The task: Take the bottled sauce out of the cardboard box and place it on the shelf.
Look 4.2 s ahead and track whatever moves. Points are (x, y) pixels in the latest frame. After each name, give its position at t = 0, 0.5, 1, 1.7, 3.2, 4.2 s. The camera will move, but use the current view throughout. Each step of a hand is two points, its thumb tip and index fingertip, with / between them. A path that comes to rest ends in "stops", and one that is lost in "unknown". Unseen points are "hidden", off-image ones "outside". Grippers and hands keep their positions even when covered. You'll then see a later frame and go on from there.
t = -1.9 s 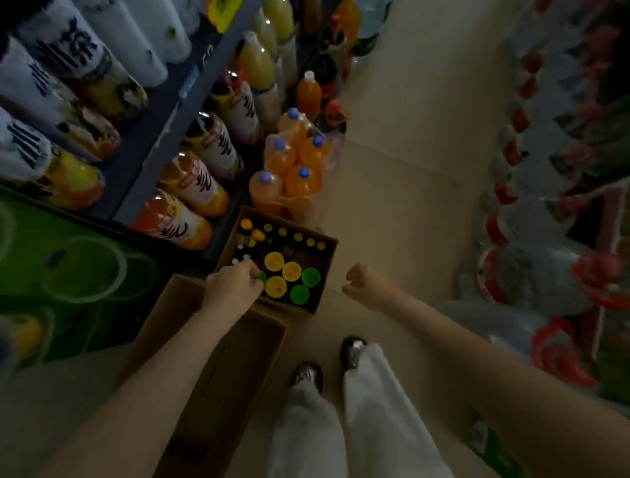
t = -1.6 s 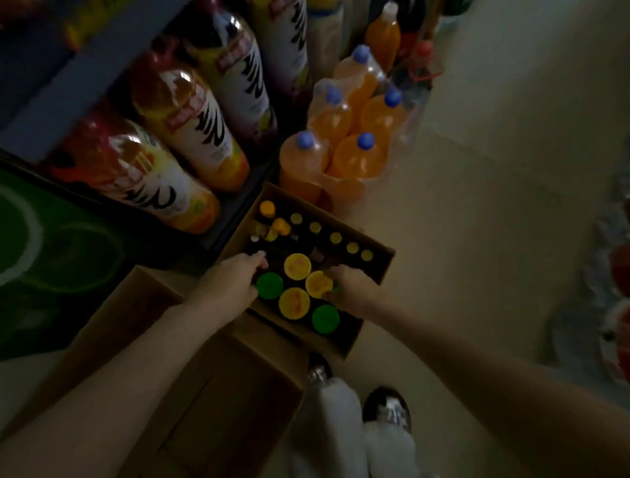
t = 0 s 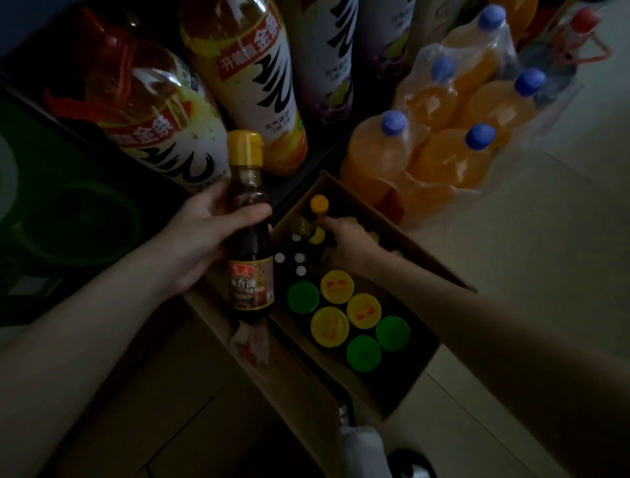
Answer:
sesame oil bottle with orange-yellow cap: (250, 235) (260, 222) hidden hidden hidden hidden
gold-capped sauce bottle with red and yellow label: (314, 237) (340, 249) hidden hidden hidden hidden
left hand: (266, 212)/(263, 180) (287, 208)/(284, 177) unknown
right hand: (326, 250)/(317, 220) (321, 254)/(310, 240) unknown

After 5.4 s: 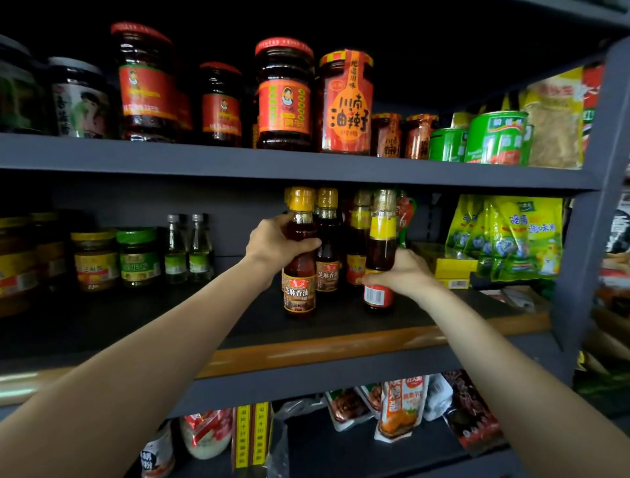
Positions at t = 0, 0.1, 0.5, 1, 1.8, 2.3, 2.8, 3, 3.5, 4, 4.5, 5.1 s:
sesame oil bottle with orange-yellow cap: (299, 255) (304, 255) (306, 255) (306, 254) (307, 254) (308, 255) (305, 253) (304, 252) (303, 252) (301, 239) hidden hidden
gold-capped sauce bottle with red and yellow label: (381, 252) (383, 251) (372, 251) (370, 251) (374, 246) (370, 245) (369, 242) (369, 242) (369, 242) (369, 242) hidden hidden
left hand: (319, 239)/(302, 220) (323, 238)/(303, 218) (323, 239)/(313, 221) (323, 238)/(313, 220) (323, 238)/(308, 217) (324, 238)/(309, 217) (275, 275)/(284, 257) (278, 284)/(278, 253) (294, 283)/(304, 273) (233, 259)/(245, 239) unknown
right hand: (358, 280)/(377, 260) (359, 273)/(394, 252) (361, 272)/(374, 256) (350, 260)/(375, 246) (363, 275)/(374, 266) (365, 266)/(378, 255) (294, 280)/(305, 256) (292, 280)/(304, 255) (297, 281)/(303, 263) (254, 254)/(241, 251) unknown

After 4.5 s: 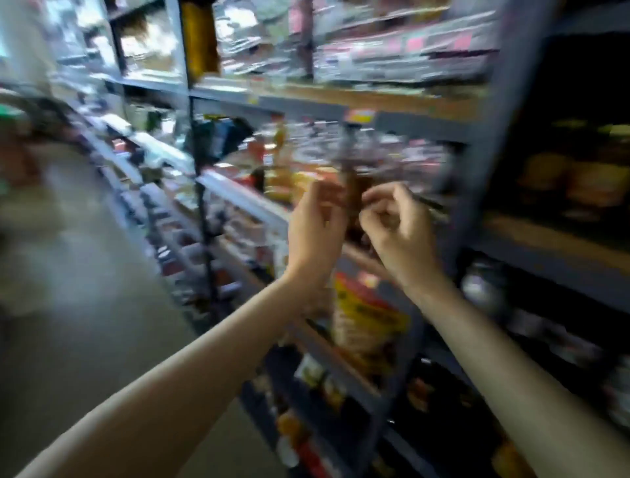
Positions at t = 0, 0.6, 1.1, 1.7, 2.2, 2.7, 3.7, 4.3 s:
left hand: (332, 210)/(340, 192) outside outside outside outside outside outside outside
right hand: (360, 208)/(361, 201) (8, 310)/(12, 307) outside outside outside outside outside outside

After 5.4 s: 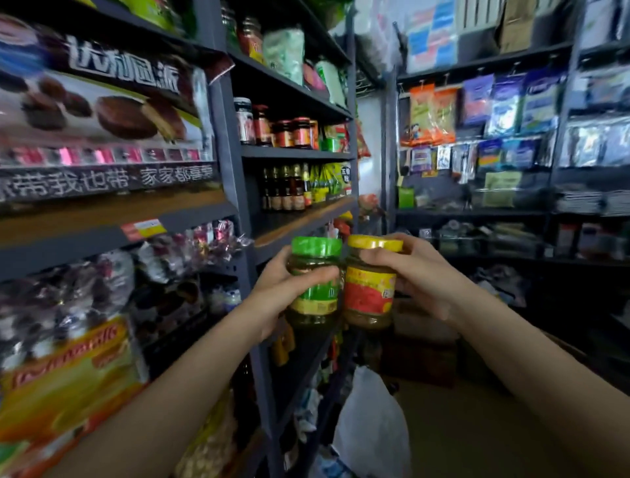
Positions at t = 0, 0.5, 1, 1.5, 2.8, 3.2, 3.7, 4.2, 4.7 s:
green-lidded sauce jar: (315, 281) (316, 206) (263, 199) (240, 211) hidden (240, 210) stops
small yellow-lidded sesame paste jar: (370, 282) (342, 192) (290, 193) (276, 204) (242, 216) (241, 217) (227, 215) stops
left hand: (338, 272)/(326, 251) (333, 202)/(315, 189) (279, 190)/(260, 186) (256, 203)/(242, 199) (232, 192)/(232, 187) (250, 202)/(240, 194) (227, 202)/(226, 195) (228, 204)/(223, 188) (229, 201)/(223, 186)
right hand: (359, 256)/(364, 243) (333, 181)/(336, 171) (287, 180)/(285, 175) (274, 193)/(271, 188) (240, 203)/(240, 195) (240, 204)/(229, 194) (245, 205)/(230, 193) (239, 201)/(239, 194) (244, 204)/(235, 195)

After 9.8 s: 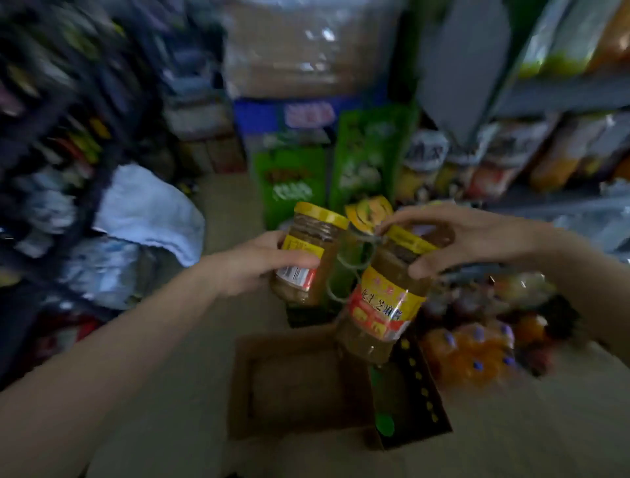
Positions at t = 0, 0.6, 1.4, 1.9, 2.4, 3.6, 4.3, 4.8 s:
small yellow-lidded sesame paste jar: (307, 254) outside outside outside outside outside outside outside
large yellow-lidded sesame paste jar: (388, 298) outside outside outside outside outside outside outside
left hand: (327, 282)/(324, 255) outside outside outside outside outside outside outside
right hand: (408, 273)/(378, 238) outside outside outside outside outside outside outside

